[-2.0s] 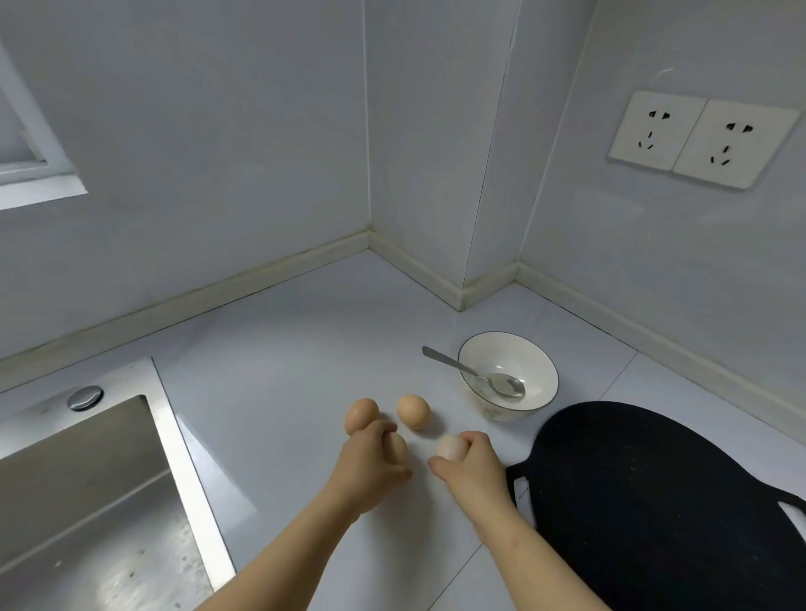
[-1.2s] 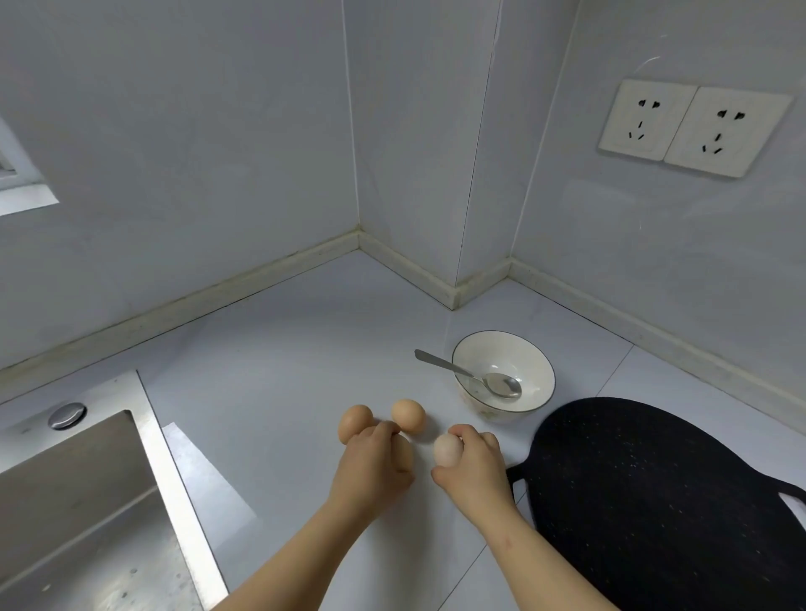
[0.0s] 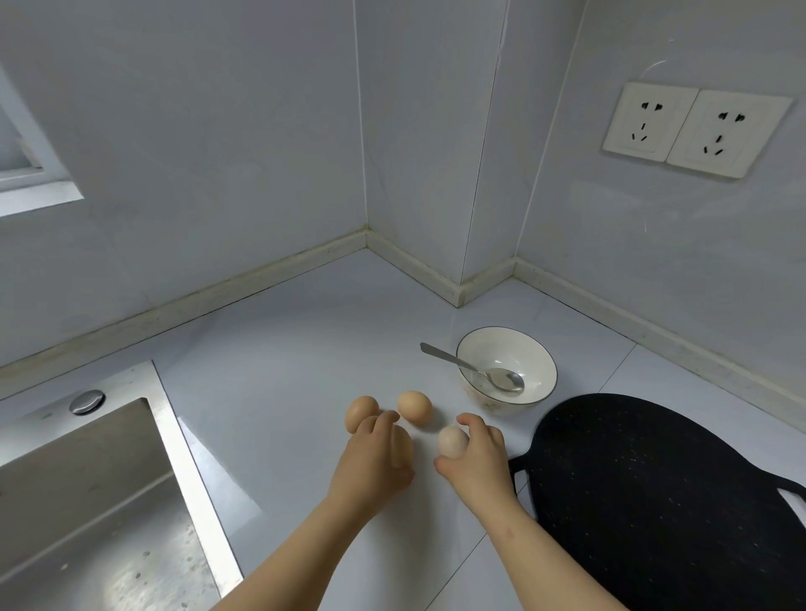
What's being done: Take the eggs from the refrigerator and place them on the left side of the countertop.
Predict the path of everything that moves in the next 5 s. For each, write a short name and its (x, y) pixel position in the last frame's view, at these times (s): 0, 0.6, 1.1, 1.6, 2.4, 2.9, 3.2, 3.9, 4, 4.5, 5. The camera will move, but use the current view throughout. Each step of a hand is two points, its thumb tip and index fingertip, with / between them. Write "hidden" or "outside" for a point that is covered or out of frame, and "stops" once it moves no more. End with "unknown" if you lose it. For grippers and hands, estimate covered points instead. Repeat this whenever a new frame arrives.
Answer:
pale cream egg: (452, 441) (449, 448) (442, 453) (433, 458) (416, 480) (422, 469) (419, 448) (414, 434) stops
light brown egg: (399, 443) (394, 447) (389, 451) (385, 454) (380, 457) (379, 456) stops
left hand: (407, 458)/(393, 405) (404, 466)/(390, 420) (398, 465)/(387, 424) (391, 467)/(379, 426) (383, 487)/(369, 425) (377, 467)/(366, 427) (380, 464)/(369, 425) (378, 462)/(372, 425) (379, 461)/(373, 424) (383, 463)/(372, 425) (379, 475)/(362, 426)
right hand: (440, 460)/(454, 416) (444, 465)/(460, 419) (439, 465)/(458, 422) (428, 469)/(446, 422) (408, 494)/(422, 435) (407, 483)/(424, 459) (404, 460)/(420, 440) (414, 454)/(422, 416) (413, 454)/(422, 416) (418, 455)/(430, 419) (420, 462)/(442, 418)

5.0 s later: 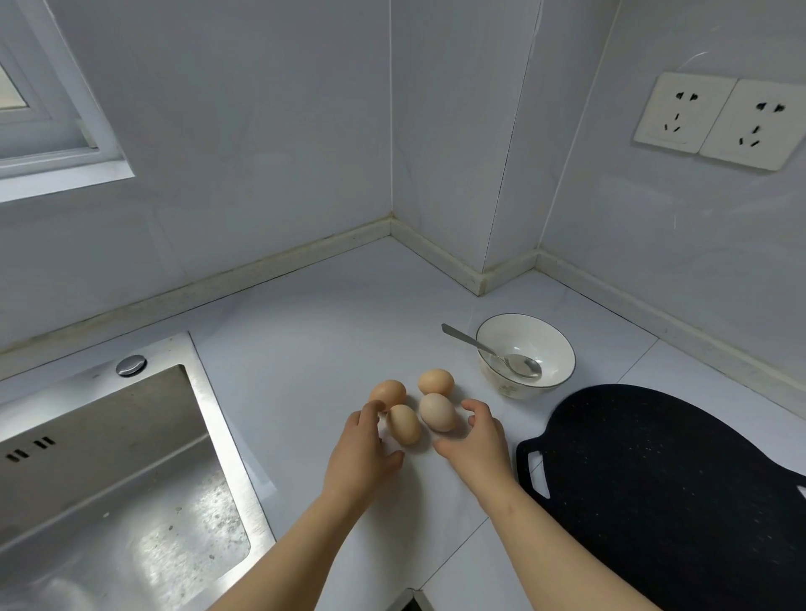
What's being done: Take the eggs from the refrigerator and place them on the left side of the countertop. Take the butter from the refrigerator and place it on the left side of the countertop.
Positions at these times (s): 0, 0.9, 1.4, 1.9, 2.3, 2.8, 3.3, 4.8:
left hand: (398, 446)/(383, 400) (451, 470)/(430, 434) outside unknown
right hand: (437, 436)/(459, 398) (475, 479)/(497, 437) outside unknown

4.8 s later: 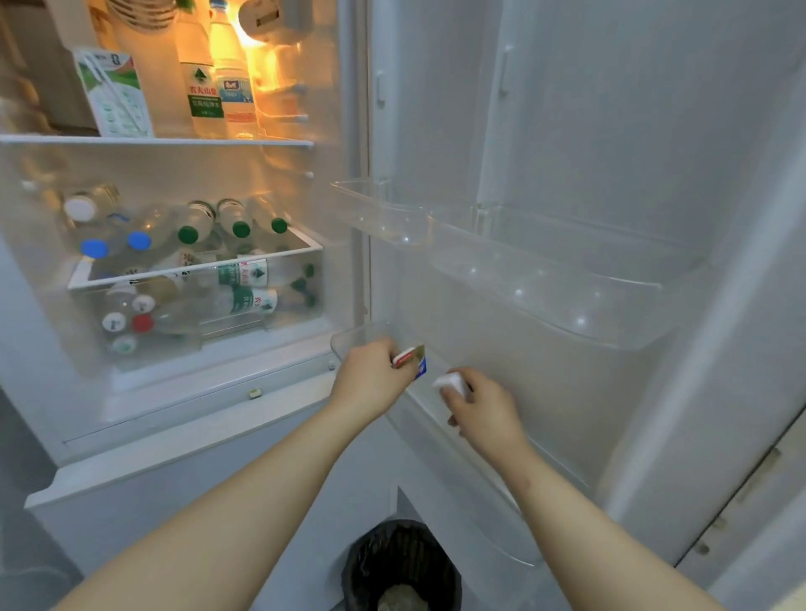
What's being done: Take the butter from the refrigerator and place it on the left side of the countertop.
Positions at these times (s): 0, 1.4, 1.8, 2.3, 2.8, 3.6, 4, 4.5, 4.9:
gold and blue butter packet: (451, 384) (606, 444) (758, 540) hidden outside outside outside hidden hidden
white refrigerator door: (567, 252) (567, 252) (606, 251) (287, 262) (148, 161) (67, 149) outside hidden hidden
left hand: (410, 355)/(397, 372) (599, 425)/(604, 400) (723, 499)/(721, 447) unknown
right hand: (442, 384)/(438, 380) outside outside outside/(289, 450) outside outside outside unknown

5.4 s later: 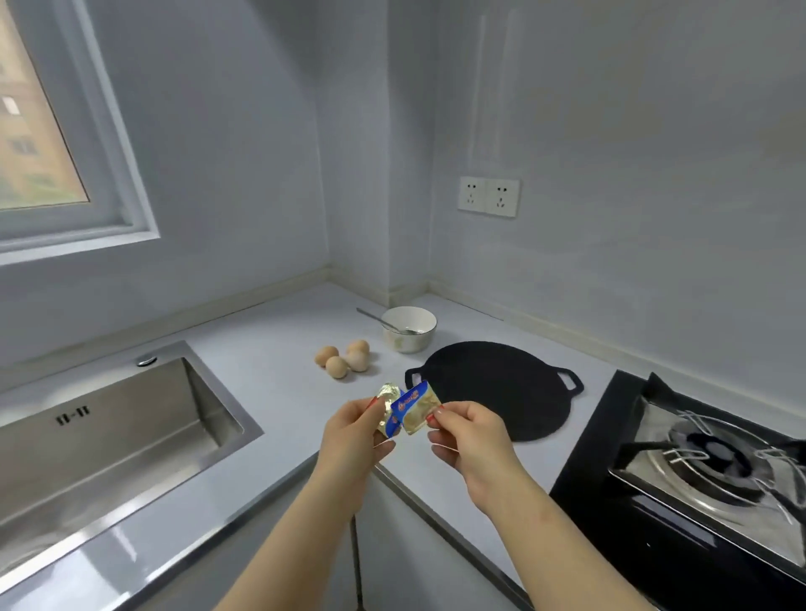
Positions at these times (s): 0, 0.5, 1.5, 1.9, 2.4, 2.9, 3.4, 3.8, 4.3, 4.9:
gold and blue butter packet: (387, 409) (337, 390) (337, 401) (336, 400) (333, 399) stops
gold and blue butter packet: (414, 407) (381, 383) (368, 392) (367, 389) stops
black round griddle pan: (494, 388) (494, 388) (494, 388) (494, 388) (494, 388) (494, 388) (494, 388) (498, 412) (500, 414) (507, 402)
left hand: (384, 396)/(391, 402) (331, 376)/(332, 378) (331, 389)/(324, 393) (322, 381)/(317, 388) (372, 332)/(376, 332) (426, 336)/(426, 335) (465, 381)/(457, 359) (469, 397)/(469, 365) (460, 420)/(477, 380) (460, 400)/(481, 388)
right hand: (438, 410)/(431, 408) (396, 383)/(389, 382) (378, 394)/(367, 395) (382, 394)/(371, 392) (421, 338)/(417, 339) (475, 356)/(473, 361) (510, 385)/(511, 385) (492, 389)/(499, 377) (494, 394)/(506, 378) (501, 389)/(513, 374)

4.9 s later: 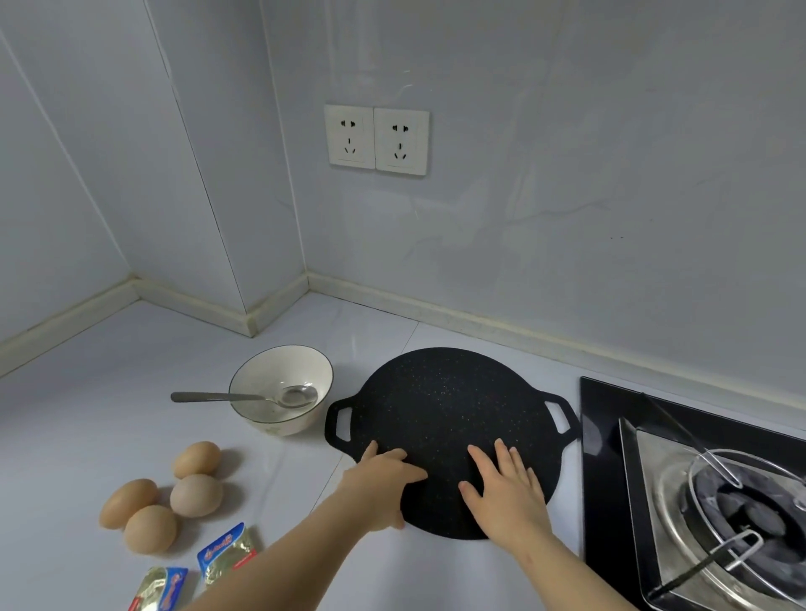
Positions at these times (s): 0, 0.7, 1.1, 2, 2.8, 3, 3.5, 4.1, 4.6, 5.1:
black round griddle pan: (453, 440) (457, 411) (457, 410) (470, 414) (480, 408) stops
white bowl with metal spoon: (281, 389) (281, 389) (281, 389) (281, 389) (280, 382) (284, 338) (310, 306) (296, 316) stops
left hand: (403, 514)/(428, 469) (422, 487)/(436, 424) (428, 469)/(436, 417) (313, 431)/(326, 343) (240, 361)/(260, 364) (248, 319)/(256, 335) (271, 312)/(282, 306) (266, 327)/(276, 312) (256, 319)/(266, 316) (260, 321)/(270, 316)
right hand: (462, 473)/(471, 433) (448, 445)/(459, 410) (441, 453)/(453, 418) (367, 418)/(380, 387) (331, 380)/(312, 375) (334, 342)/(321, 335) (352, 314)/(343, 309) (333, 328)/(329, 320) (324, 337)/(322, 329) (319, 371)/(327, 345)

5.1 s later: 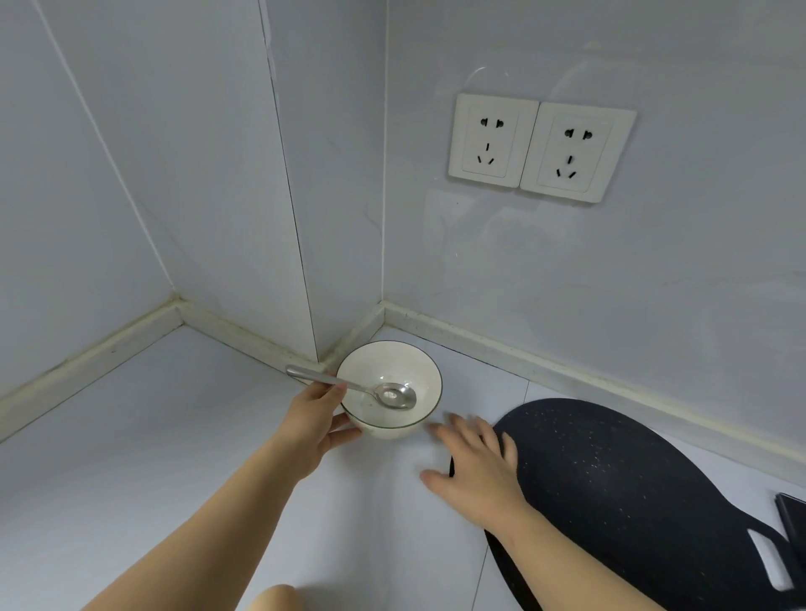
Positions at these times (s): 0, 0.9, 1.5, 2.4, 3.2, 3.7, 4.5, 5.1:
pale cream egg: outside outside outside outside outside (364, 592) (428, 493) (427, 489)
light brown egg: outside outside outside outside outside (226, 583) (384, 486) (388, 472)
left hand: (344, 384)/(354, 375) (344, 380)/(355, 375) (275, 468)/(285, 449) outside outside (278, 608)/(232, 572) (408, 501)/(371, 461) (411, 483)/(378, 448)
right hand: (423, 463)/(427, 419) (437, 395)/(426, 369) (418, 507)/(411, 478) outside outside outside/(361, 569) (414, 507)/(427, 468) (412, 498)/(428, 467)

